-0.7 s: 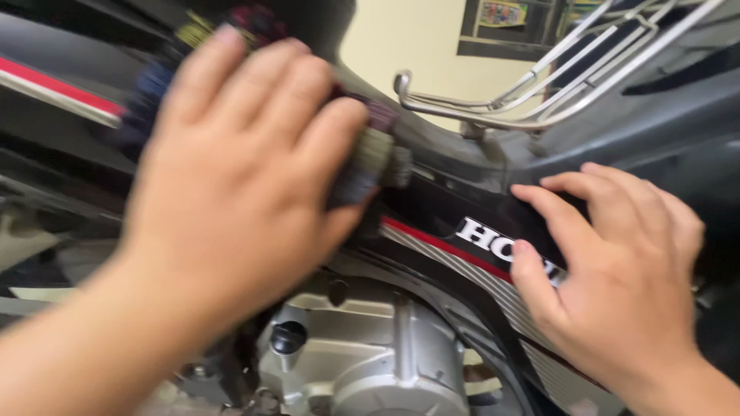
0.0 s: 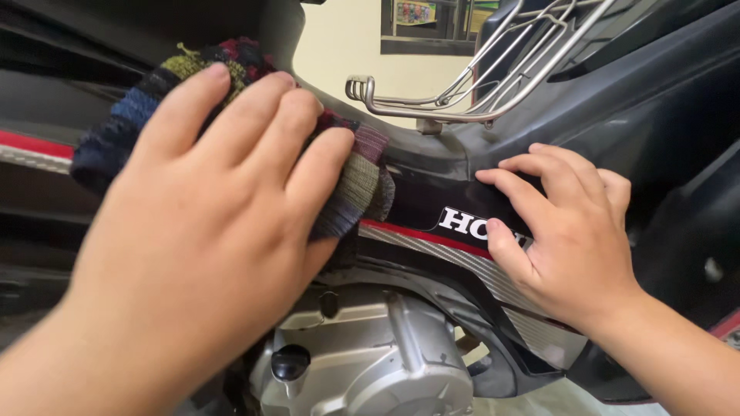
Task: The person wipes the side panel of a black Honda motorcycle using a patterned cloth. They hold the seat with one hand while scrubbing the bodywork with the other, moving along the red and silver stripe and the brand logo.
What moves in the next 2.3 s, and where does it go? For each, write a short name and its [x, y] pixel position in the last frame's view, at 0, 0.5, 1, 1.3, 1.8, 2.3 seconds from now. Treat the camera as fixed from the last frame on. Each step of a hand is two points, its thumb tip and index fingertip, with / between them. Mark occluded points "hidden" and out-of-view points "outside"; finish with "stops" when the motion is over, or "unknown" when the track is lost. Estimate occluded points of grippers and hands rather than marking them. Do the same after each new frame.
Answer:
multicolored patterned cloth: [237, 150] [388, 182] [409, 197] [300, 159] [334, 166] [402, 183]
left hand: [336, 245]/[337, 141] [454, 240]/[446, 181] [483, 236]/[469, 184] [427, 222]/[418, 154] [412, 223]/[394, 156] [456, 252]/[455, 191]

